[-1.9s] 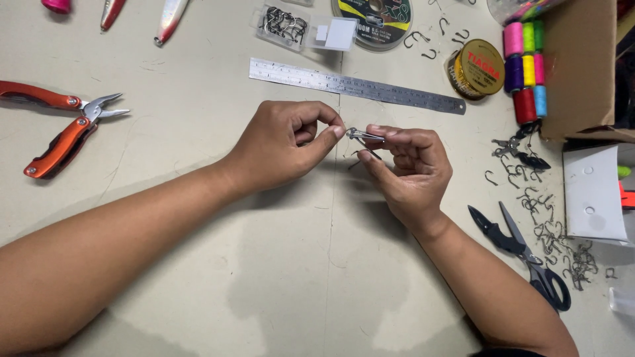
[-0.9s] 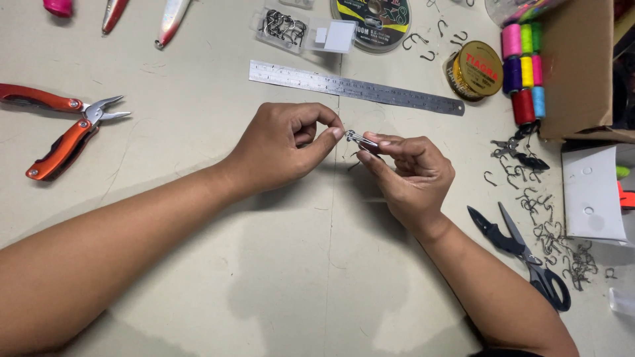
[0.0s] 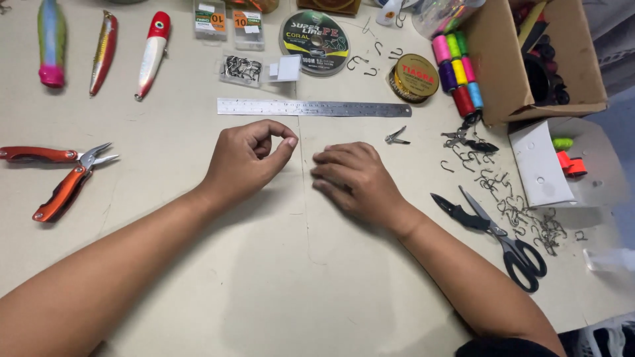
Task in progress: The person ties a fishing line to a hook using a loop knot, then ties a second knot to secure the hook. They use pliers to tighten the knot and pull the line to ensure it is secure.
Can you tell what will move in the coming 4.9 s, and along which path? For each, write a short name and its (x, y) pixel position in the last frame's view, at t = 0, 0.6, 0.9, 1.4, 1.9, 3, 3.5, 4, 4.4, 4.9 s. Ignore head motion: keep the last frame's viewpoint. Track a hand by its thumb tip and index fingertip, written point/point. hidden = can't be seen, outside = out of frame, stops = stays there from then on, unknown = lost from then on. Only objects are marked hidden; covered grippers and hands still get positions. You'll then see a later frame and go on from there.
dark metal fishing hook: hidden hidden hidden hidden hidden (292, 114) (296, 124) (296, 126) (297, 127) (300, 132)
thin clear fishing line: (297, 142) (327, 166) (325, 154) (314, 147) (314, 143) (320, 136) (307, 153) stops
left hand: (288, 144)/(291, 141) (310, 158)/(313, 158) (312, 169)/(312, 166) (248, 64)/(253, 63) (242, 57)/(248, 66) (285, 123)/(286, 117) (285, 134)/(289, 123) stops
right hand: (315, 183)/(313, 168) (338, 173)/(338, 165) (341, 143)/(336, 138) (318, 139)/(316, 142) (320, 138)/(313, 138) (325, 130)/(320, 128) (312, 142)/(311, 150) stops

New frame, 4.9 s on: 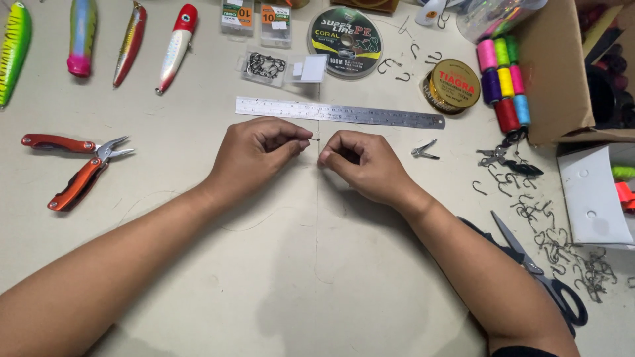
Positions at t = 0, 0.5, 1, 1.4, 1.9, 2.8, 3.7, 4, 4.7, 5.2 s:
dark metal fishing hook: (314, 140) (313, 142) (317, 149) (318, 153) (315, 154) (317, 160) (314, 153) stops
thin clear fishing line: (319, 163) (319, 155) (321, 158) (325, 153) (326, 153) (327, 152) (316, 152) (319, 157) stops
left hand: (297, 143)/(305, 131) (302, 147)/(307, 121) (303, 155)/(310, 119) (302, 150)/(312, 143) (300, 152)/(310, 145) (303, 158)/(312, 153) (301, 153)/(309, 147) (301, 153)/(309, 147) (300, 150)/(304, 142) (308, 158)/(316, 139)
right hand: (324, 154)/(322, 161) (324, 159)/(320, 142) (322, 161)/(319, 141) (331, 153)/(327, 142) (356, 147)/(341, 141) (335, 152)/(335, 139) (322, 162)/(321, 143) (324, 162)/(326, 139) (325, 156)/(333, 122) (324, 160)/(323, 154)

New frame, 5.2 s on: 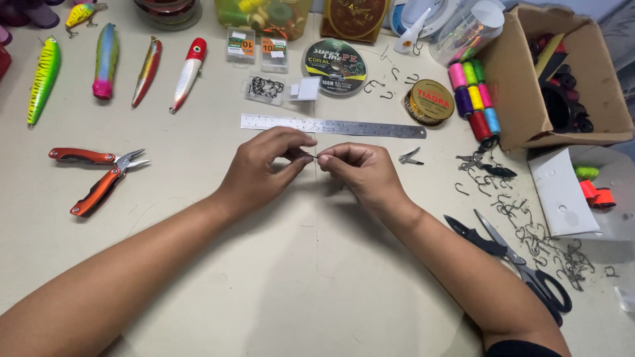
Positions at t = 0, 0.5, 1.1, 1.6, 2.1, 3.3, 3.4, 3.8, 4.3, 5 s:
dark metal fishing hook: (313, 156) (316, 168) (320, 163) (313, 152) stops
left hand: (309, 157)/(315, 140) (313, 170)/(329, 154) (311, 161)/(321, 156) (304, 154)/(312, 147) (302, 154)/(307, 146) (300, 153)/(302, 148) (300, 154)/(302, 148) (300, 153)/(302, 149) (301, 154)/(306, 149) (304, 155)/(310, 136)
right hand: (322, 162)/(321, 157) (320, 171)/(320, 172) (320, 169)/(315, 164) (332, 152)/(326, 132) (319, 162)/(315, 144) (323, 154)/(320, 146) (323, 152)/(321, 146) (329, 149)/(328, 149) (323, 155)/(320, 141) (322, 153)/(321, 153)

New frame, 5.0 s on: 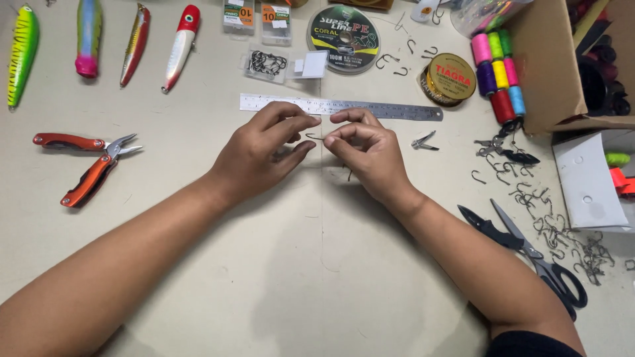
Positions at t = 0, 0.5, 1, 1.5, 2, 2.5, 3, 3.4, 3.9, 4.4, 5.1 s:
left hand: (308, 143)/(316, 122) (312, 142)/(321, 137) (315, 146)/(319, 141) (304, 134)/(305, 127) (305, 134)/(306, 128) (306, 135)/(304, 132) (306, 139)/(306, 135) (306, 144)/(306, 141) (310, 149)/(311, 147) (302, 138)/(303, 133) (307, 148)/(308, 146)
right hand: (329, 140)/(327, 139) (326, 144)/(324, 145) (326, 147)/(324, 143) (346, 131)/(344, 118) (323, 136)/(327, 132) (324, 138)/(327, 136) (316, 143)/(318, 145) (314, 142)/(316, 143) (322, 134)/(325, 134) (316, 145)/(318, 142) (315, 139)/(315, 139)

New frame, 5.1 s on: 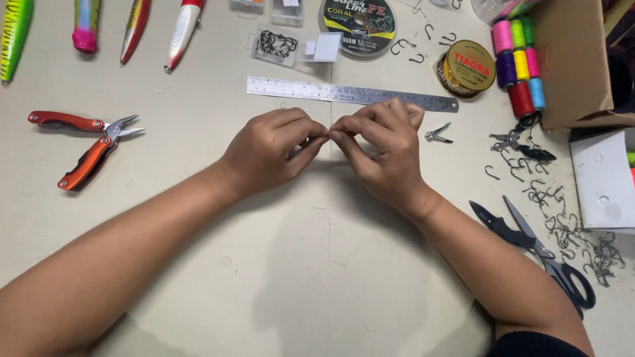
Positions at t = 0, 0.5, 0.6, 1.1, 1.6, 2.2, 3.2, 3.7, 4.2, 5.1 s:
dark metal fishing hook: (328, 135) (331, 138) (331, 138) (328, 127) (326, 123) (327, 129) (329, 125) (324, 121) (327, 123) (332, 140)
left hand: (321, 139)/(323, 136) (322, 139)/(324, 138) (320, 139)/(325, 137) (316, 129)/(325, 125) (314, 127)/(323, 120) (316, 130)/(320, 126) (317, 126)/(324, 124) (314, 123)/(320, 118) (312, 123)/(318, 121) (320, 136)/(327, 137)
right hand: (332, 129)/(332, 129) (338, 125)/(335, 129) (338, 128)/(335, 132) (341, 128)/(336, 121) (329, 137)/(330, 128) (331, 141)/(335, 143) (347, 126)/(342, 117) (324, 134)/(327, 125) (329, 133)/(334, 136) (335, 129)/(338, 131)

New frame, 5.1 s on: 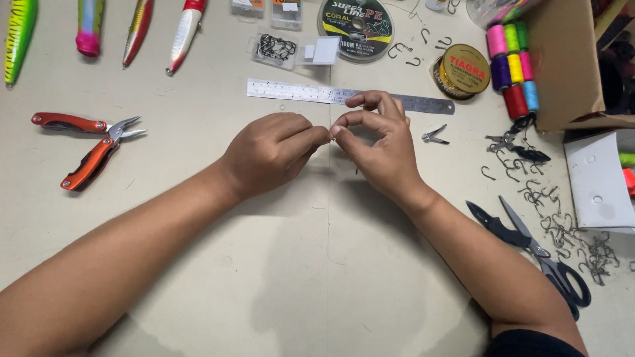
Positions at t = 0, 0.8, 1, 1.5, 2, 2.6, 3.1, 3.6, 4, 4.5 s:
dark metal fishing hook: (330, 140) (321, 123) (324, 124) (329, 137) (327, 134) (319, 125) (324, 132) (327, 138) (316, 114) (319, 117)
thin clear fishing line: (332, 136) (321, 126) (323, 129) (331, 131) (329, 132) (318, 129) (327, 130) (329, 135) (328, 117) (318, 125)
left hand: (319, 136)/(325, 136) (311, 123)/(317, 118) (311, 124)/(317, 121) (319, 137)/(323, 135) (317, 137)/(324, 135) (310, 126)/(318, 120) (311, 131)/(317, 129) (315, 133)/(322, 133) (307, 116)/(313, 112) (308, 120)/(313, 115)
right hand: (333, 129)/(336, 131) (322, 131)/(324, 126) (324, 132)/(326, 134) (336, 122)/(337, 125) (332, 129)/(330, 132) (317, 134)/(321, 132) (332, 124)/(335, 127) (331, 129)/(331, 132) (344, 122)/(338, 117) (318, 129)/(322, 132)

